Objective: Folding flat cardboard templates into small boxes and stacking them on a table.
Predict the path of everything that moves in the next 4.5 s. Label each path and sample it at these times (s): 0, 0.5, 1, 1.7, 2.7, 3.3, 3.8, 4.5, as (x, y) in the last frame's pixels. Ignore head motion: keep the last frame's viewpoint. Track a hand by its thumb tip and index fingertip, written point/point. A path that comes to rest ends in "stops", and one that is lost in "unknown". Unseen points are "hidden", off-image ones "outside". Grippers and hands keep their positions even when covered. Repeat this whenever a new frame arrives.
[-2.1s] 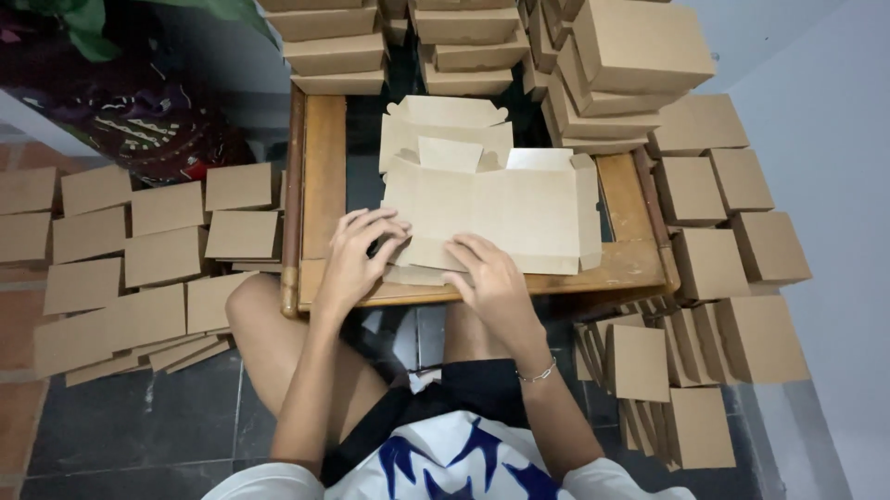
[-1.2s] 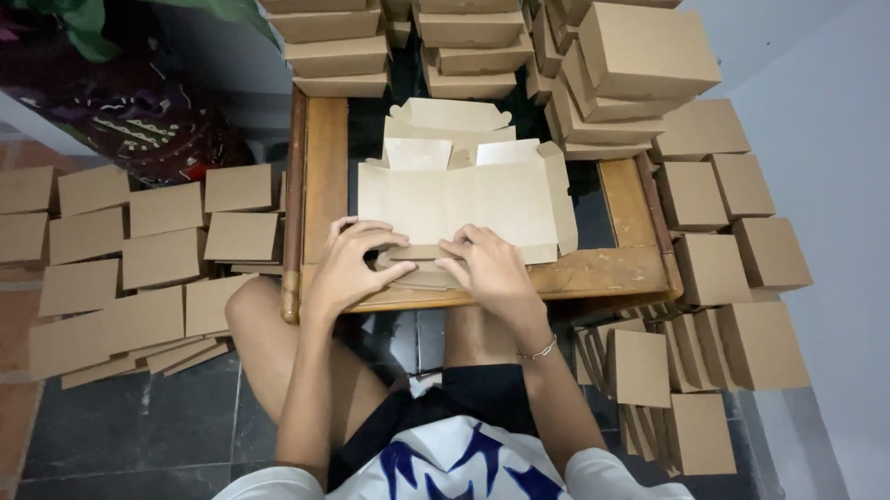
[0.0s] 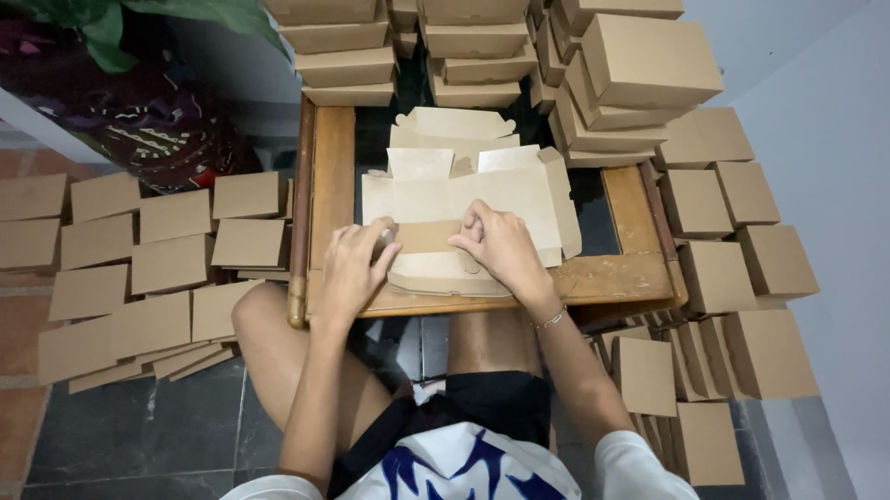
left hand: (399, 249)/(395, 228) (396, 246)/(398, 246) (393, 244)/(398, 244) (395, 249)/(391, 248) (389, 242)/(381, 252) (416, 237)/(400, 216) (446, 260)/(445, 251) (445, 261)/(454, 244)
right hand: (453, 243)/(470, 231) (444, 250)/(463, 233) (407, 252)/(428, 230) (398, 252)/(424, 223) (465, 263)/(474, 232) (455, 272)/(461, 236) (469, 241)/(470, 231) (474, 257)/(480, 235)

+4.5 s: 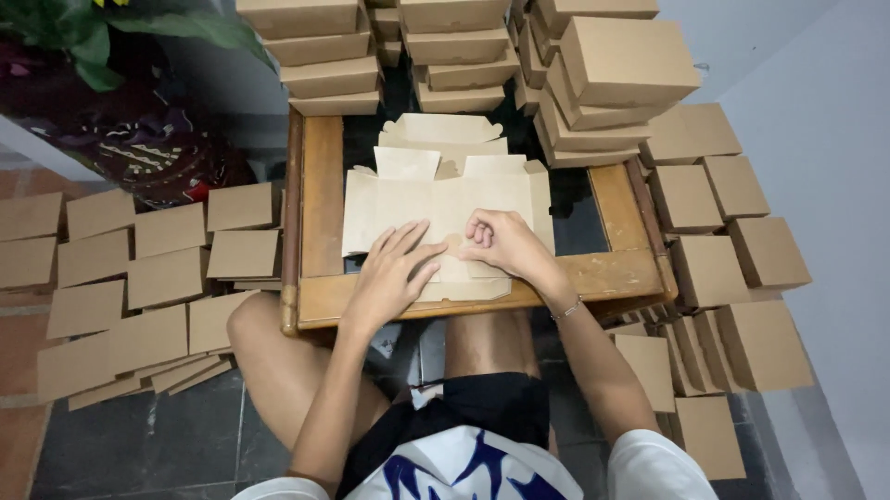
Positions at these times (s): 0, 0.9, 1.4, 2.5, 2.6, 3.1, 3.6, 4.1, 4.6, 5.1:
flat cardboard box template: (448, 210) (448, 211) (447, 211) (426, 206) (417, 203) (409, 202) stops
left hand: (437, 267)/(446, 250) (437, 270)/(432, 233) (450, 288)/(432, 236) (430, 261)/(415, 239) (427, 259)/(412, 234) (442, 282)/(448, 242) (440, 281)/(443, 249) (441, 280)/(441, 244) (442, 280)/(442, 242) (441, 281)/(428, 223)
right hand: (466, 262)/(472, 240) (431, 250)/(447, 229) (450, 258)/(476, 239) (472, 253)/(465, 244) (469, 254)/(460, 247) (458, 244)/(455, 242) (467, 236)/(463, 222) (489, 234)/(495, 219) (478, 238)/(488, 211) (444, 241)/(457, 203)

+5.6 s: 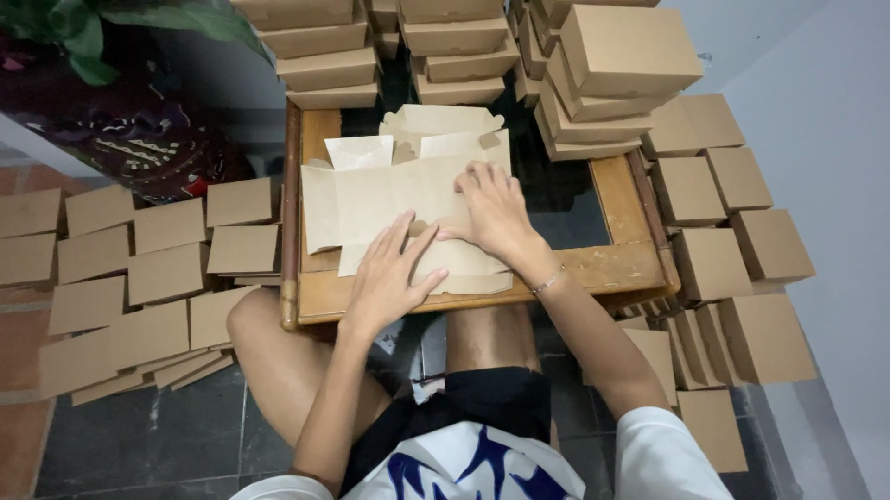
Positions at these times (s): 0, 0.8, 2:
flat cardboard box template: (407, 194) (403, 196) (388, 193)
left hand: (443, 276)/(435, 227) (436, 274)/(430, 229) (463, 259)/(463, 237)
right hand: (443, 239)/(459, 193) (495, 243)/(500, 229) (476, 229)/(481, 228)

